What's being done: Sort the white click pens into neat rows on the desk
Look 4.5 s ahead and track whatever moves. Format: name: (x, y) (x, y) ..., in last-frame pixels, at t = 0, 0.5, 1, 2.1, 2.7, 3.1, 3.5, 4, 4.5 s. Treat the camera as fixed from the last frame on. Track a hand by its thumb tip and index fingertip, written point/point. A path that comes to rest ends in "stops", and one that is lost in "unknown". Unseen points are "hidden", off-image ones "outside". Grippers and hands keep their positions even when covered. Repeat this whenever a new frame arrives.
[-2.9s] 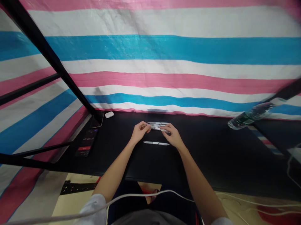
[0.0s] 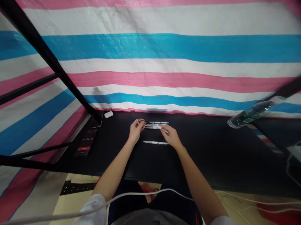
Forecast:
white click pen: (163, 129) (171, 123) (171, 123) (174, 124) (173, 123) (171, 125) (173, 123) (160, 132) (157, 136)
right hand: (162, 129)/(158, 125) (175, 120)/(170, 119) (171, 123)/(172, 120) (175, 122)/(174, 121) (172, 122)/(172, 120) (169, 124)/(168, 123) (173, 122)/(171, 117) (159, 132)/(158, 131) (157, 137)/(156, 136)

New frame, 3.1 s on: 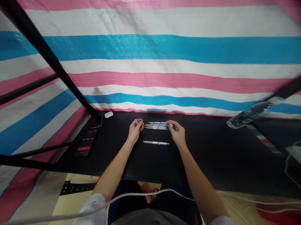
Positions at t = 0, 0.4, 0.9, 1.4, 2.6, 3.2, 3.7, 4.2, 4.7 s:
white click pen: (171, 126) (173, 123) (159, 132) (157, 137) stops
grey pen grip section: (138, 121) (139, 121) (138, 122) (138, 121) (146, 124) (143, 125) (143, 125) (141, 124) (139, 122)
left hand: (143, 121)/(142, 121) (144, 121)/(142, 121) (143, 121)/(142, 121) (144, 121)/(142, 121) (151, 125)/(151, 123) (149, 124)/(148, 124) (148, 123)/(148, 125) (147, 123)/(146, 124) (144, 121)/(143, 123)
right hand: (169, 124)/(168, 123) (172, 122)/(171, 117) (159, 133)/(158, 131) (157, 137)/(156, 136) (166, 125)/(166, 125) (167, 124)/(168, 124) (167, 124)/(168, 124) (169, 123)/(170, 124) (174, 121)/(174, 122)

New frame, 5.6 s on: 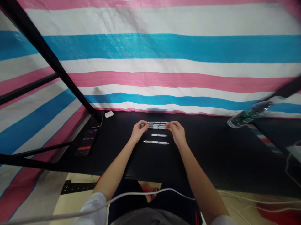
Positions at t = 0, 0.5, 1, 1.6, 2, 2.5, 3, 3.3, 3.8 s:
grey pen grip section: (143, 124) (144, 126) (143, 124) (144, 122) (146, 119) (147, 119) (149, 121) (151, 123) (151, 123)
left hand: (149, 124)/(148, 125) (150, 125)/(149, 126) (141, 119)/(147, 119) (143, 119)/(144, 116) (142, 120)/(141, 118) (142, 120)/(141, 119) (145, 122)/(144, 120) (147, 123)/(146, 122) (148, 124)/(147, 122)

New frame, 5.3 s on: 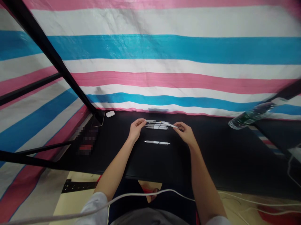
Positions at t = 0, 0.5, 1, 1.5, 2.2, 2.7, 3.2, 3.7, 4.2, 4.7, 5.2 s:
white click pen: (171, 126) (173, 124) (172, 125) (168, 124) (164, 124) stops
left hand: (146, 122)/(145, 120) (146, 122)/(145, 120) (147, 123)/(146, 121) (149, 124)/(148, 122) (148, 123)/(147, 122) (148, 124)/(148, 122) (149, 124)/(148, 122) (149, 123)/(149, 126) (149, 123)/(150, 125) (150, 123)/(150, 125) (151, 125)/(151, 124)

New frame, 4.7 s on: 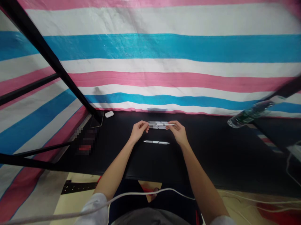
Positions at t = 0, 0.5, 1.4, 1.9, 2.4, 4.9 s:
white click pen: (161, 124) (161, 124) (162, 125) (164, 129) (178, 126) (159, 137)
grey pen grip section: (151, 124) (152, 124) (153, 125) (156, 129) (169, 128) (152, 136)
left hand: (149, 123)/(149, 125) (150, 125)/(150, 123) (152, 127)/(151, 125) (157, 130)/(155, 130) (148, 122)/(150, 124) (157, 138)/(157, 135)
right hand: (168, 125)/(169, 123) (168, 125)/(169, 123) (168, 125)/(169, 123) (177, 120)/(170, 126) (192, 120)/(187, 127) unknown

